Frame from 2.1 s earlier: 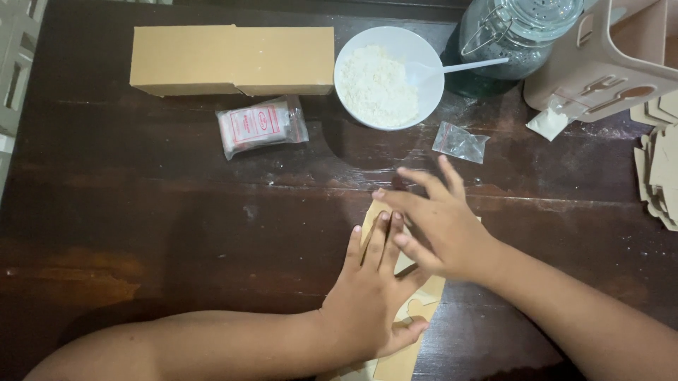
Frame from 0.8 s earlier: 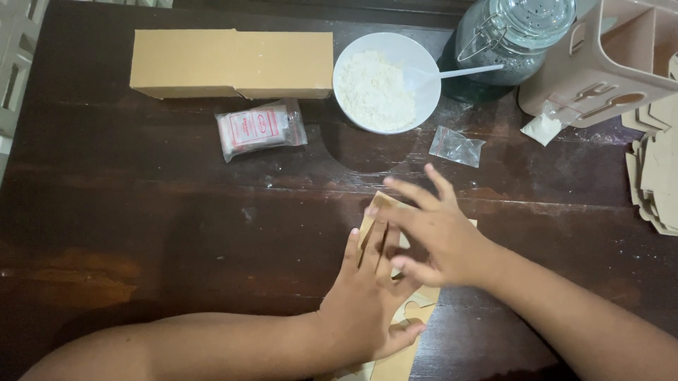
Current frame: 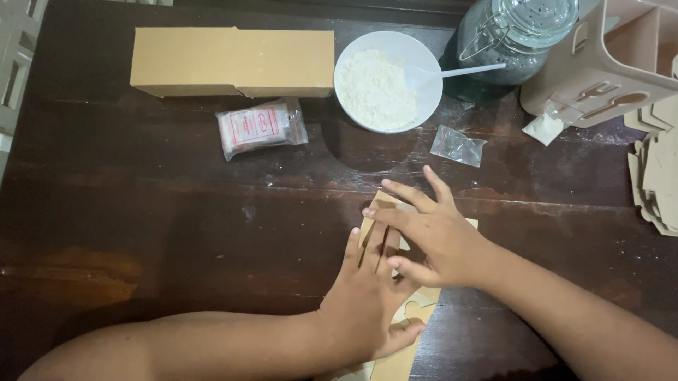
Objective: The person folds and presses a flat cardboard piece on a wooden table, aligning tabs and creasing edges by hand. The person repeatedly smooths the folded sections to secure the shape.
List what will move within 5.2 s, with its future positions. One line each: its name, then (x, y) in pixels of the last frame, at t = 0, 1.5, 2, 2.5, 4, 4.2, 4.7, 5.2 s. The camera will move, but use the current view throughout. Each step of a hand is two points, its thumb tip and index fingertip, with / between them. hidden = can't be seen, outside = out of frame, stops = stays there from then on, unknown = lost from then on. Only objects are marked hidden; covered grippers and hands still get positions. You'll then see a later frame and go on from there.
right hand: (390, 254)/(368, 213) (396, 235)/(377, 206) (391, 244)/(371, 214) (393, 241)/(372, 209) (400, 240)/(373, 214) (404, 223)/(379, 201) (403, 233)/(377, 210) (395, 243)/(370, 217)

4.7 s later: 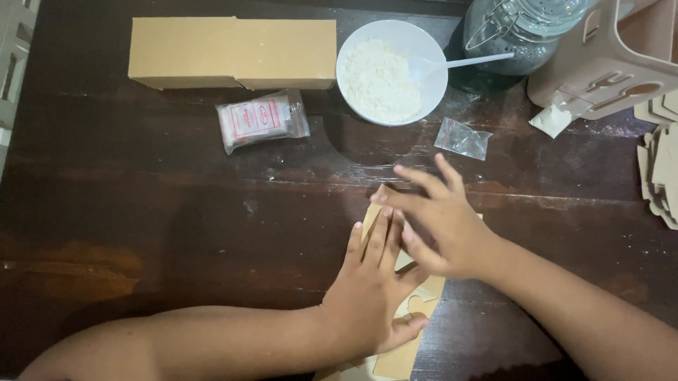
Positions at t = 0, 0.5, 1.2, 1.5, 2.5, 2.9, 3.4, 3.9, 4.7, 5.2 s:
right hand: (406, 228)/(380, 204) (399, 237)/(373, 211) (407, 224)/(379, 200) (410, 216)/(385, 191) (405, 219)/(381, 195) (405, 219)/(383, 195) (403, 243)/(375, 206) (400, 231)/(378, 199) stops

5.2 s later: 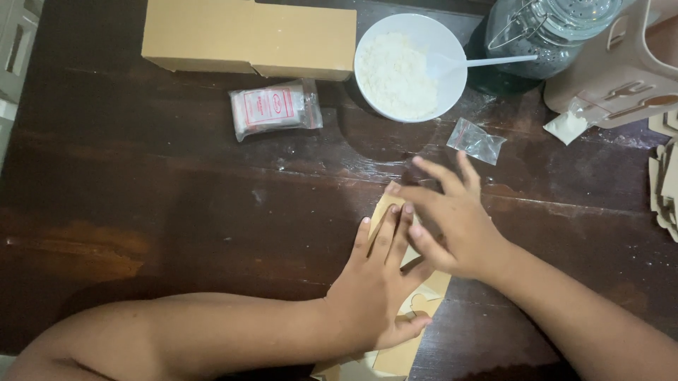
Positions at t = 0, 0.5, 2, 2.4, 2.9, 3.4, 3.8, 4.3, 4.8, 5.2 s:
right hand: (414, 225)/(392, 197) (404, 240)/(384, 205) (411, 223)/(390, 194) (388, 306)/(353, 265) (409, 236)/(386, 202) (404, 248)/(382, 216) (405, 243)/(384, 208) (417, 223)/(392, 191) (413, 231)/(389, 198) (412, 231)/(390, 200)

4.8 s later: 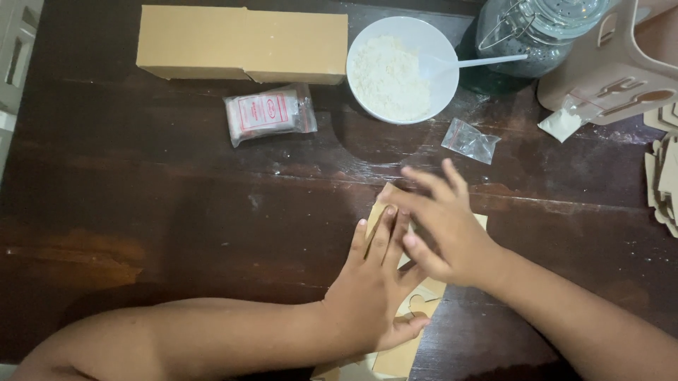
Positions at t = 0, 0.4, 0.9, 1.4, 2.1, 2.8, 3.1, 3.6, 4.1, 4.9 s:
right hand: (408, 232)/(384, 199) (407, 231)/(385, 201) (402, 229)/(380, 200) (403, 222)/(384, 191) (405, 226)/(385, 194) (408, 224)/(390, 192) (408, 223)/(387, 195) (411, 228)/(385, 204) (401, 240)/(380, 212) (396, 248)/(379, 212)

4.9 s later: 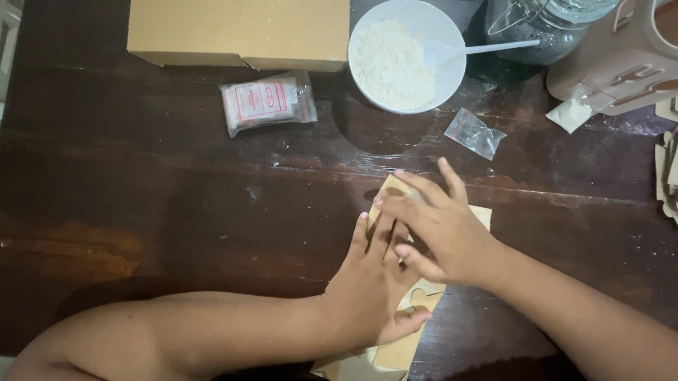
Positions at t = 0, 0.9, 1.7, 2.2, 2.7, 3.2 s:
right hand: (399, 242)/(381, 205) (409, 216)/(391, 183) (407, 217)/(389, 187) (410, 209)/(393, 183) (405, 231)/(382, 195) (402, 235)/(379, 204)

